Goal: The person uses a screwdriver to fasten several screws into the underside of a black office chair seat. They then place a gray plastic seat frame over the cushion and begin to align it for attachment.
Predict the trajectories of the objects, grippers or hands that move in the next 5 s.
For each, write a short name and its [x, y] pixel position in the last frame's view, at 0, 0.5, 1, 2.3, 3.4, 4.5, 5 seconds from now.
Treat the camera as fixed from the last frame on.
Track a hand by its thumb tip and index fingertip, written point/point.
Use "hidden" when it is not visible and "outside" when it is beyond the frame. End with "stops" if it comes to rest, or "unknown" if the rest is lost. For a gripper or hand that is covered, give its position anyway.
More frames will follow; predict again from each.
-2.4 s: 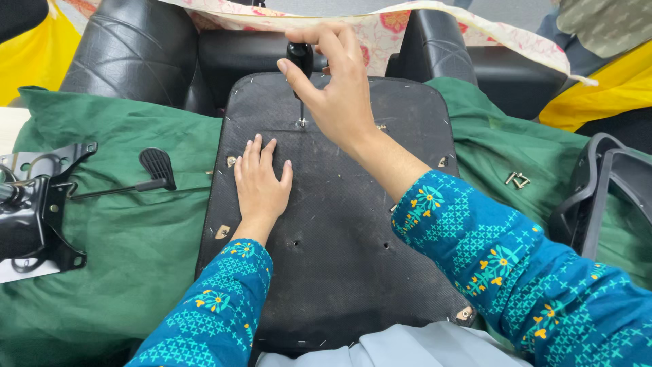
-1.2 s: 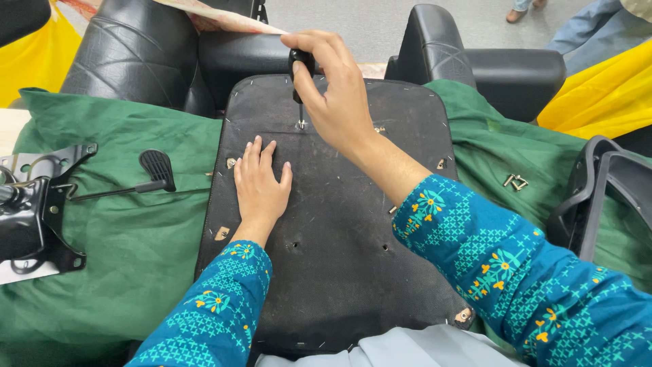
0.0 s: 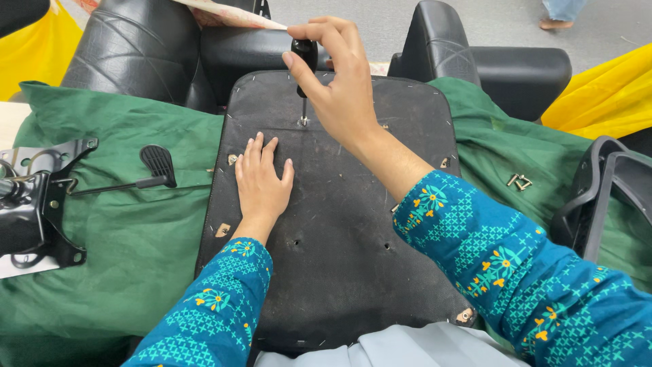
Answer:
left hand: [289, 162]/[272, 139] [289, 163]/[273, 140] [288, 164]/[272, 141] [294, 175]/[275, 147] [291, 174]/[276, 150] unknown
right hand: [291, 59]/[295, 36] [303, 55]/[296, 31] [307, 60]/[300, 41] [290, 54]/[292, 34] [297, 53]/[305, 38] [316, 43]/[313, 16] [296, 47]/[303, 31]

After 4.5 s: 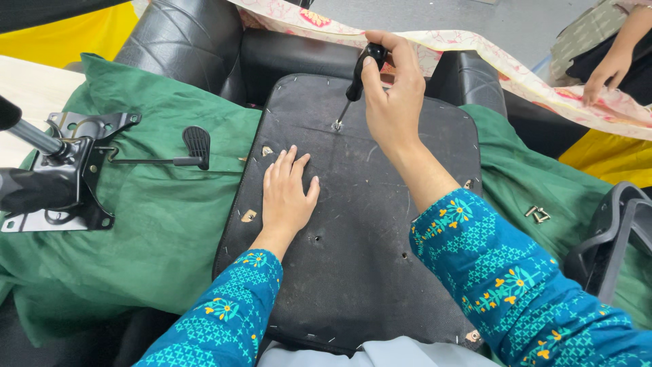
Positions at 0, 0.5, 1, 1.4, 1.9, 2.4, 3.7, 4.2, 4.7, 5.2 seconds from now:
black-handled screwdriver: [359, 80] [354, 84] [355, 80] [355, 82] [386, 97] [377, 154] [361, 158] stops
silver screw: [337, 125] [337, 126] [337, 126] [336, 125] [336, 125] [330, 128] [322, 124] [326, 122] stops
right hand: [367, 59]/[369, 34] [348, 61]/[357, 47] [354, 61]/[365, 42] [363, 63]/[361, 41] [387, 82]/[408, 65] [378, 172]/[383, 166] [363, 185]/[364, 173] stops

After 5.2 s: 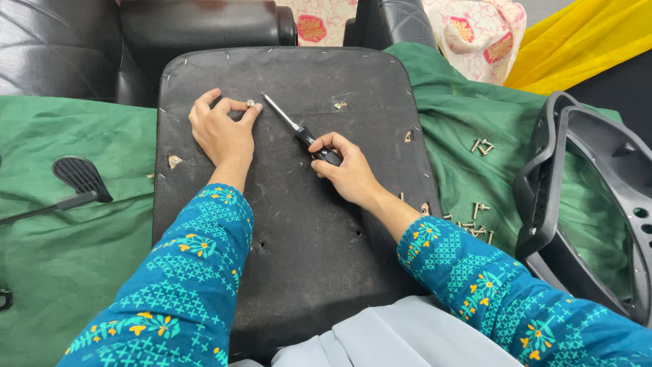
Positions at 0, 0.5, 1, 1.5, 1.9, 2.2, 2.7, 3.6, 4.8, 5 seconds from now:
silver screw: [251, 103] [252, 104] [252, 103] [250, 105] [250, 104] [253, 103] [249, 103] [251, 103] [247, 112] [280, 136]
left hand: [259, 109]/[248, 113] [256, 111]/[254, 98] [253, 111]/[248, 110] [256, 112]/[249, 111] [259, 111]/[251, 97] [254, 111]/[253, 104] [256, 108]/[244, 107] [255, 110]/[248, 109] [254, 112]/[255, 121] [287, 136]/[283, 145]
right hand: [313, 163]/[312, 152] [313, 162]/[313, 151] [313, 162]/[313, 151] [313, 163]/[313, 152] [312, 162]/[312, 151] [312, 160]/[313, 149] [312, 160]/[313, 150] [313, 161]/[312, 150] [307, 161]/[311, 131] [307, 159]/[308, 138]

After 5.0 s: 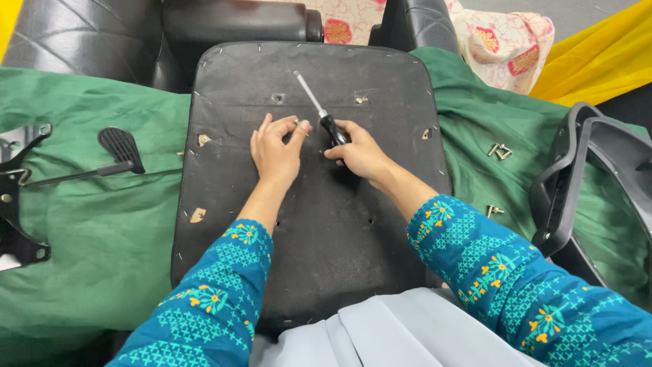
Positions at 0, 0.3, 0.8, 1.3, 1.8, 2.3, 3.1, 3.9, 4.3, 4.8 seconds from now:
black-handled screwdriver: [326, 119] [346, 135] [379, 155] [445, 158] [417, 156] [400, 78] [390, 49] [382, 28] [378, 21] [374, 20]
silver screw: [301, 122] [323, 153] [359, 189] [430, 196] [414, 196] [431, 183] stops
silver screw: [362, 99] [362, 99] [362, 99] [362, 99] [362, 99] [362, 99] [362, 99] [354, 70] [353, 68] [357, 63]
silver screw: hidden hidden hidden [369, 174] [390, 189] [405, 179] stops
left hand: [308, 124]/[303, 133] [331, 152]/[320, 159] [363, 182]/[349, 177] [372, 198]/[352, 166] [377, 206]/[372, 173] [350, 179]/[335, 145] [312, 150]/[298, 124] [308, 146]/[297, 120] [305, 145]/[295, 121] [302, 145]/[293, 121]
right hand: [325, 148]/[327, 127] [337, 150]/[329, 151] [358, 172]/[361, 171] [416, 178]/[428, 172] [403, 172]/[413, 163] [419, 92]/[424, 57] [395, 41]/[407, 12] outside [376, 8]/outside [366, 10]/outside

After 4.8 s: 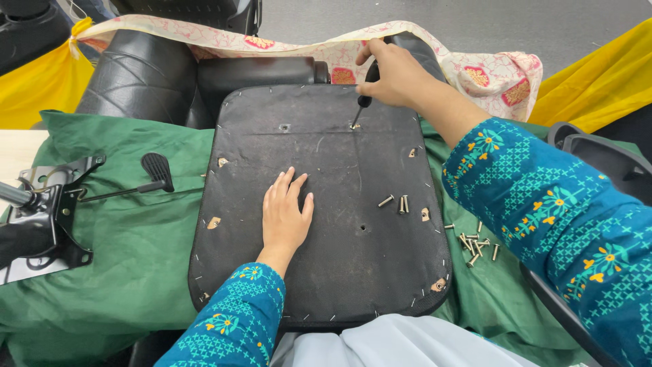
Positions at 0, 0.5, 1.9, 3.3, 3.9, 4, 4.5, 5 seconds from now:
right hand: [360, 87]/[365, 61] [366, 92]/[364, 73] [358, 85]/[350, 64] [359, 72]/[370, 64] [360, 74]/[369, 66] [366, 83]/[361, 67] stops

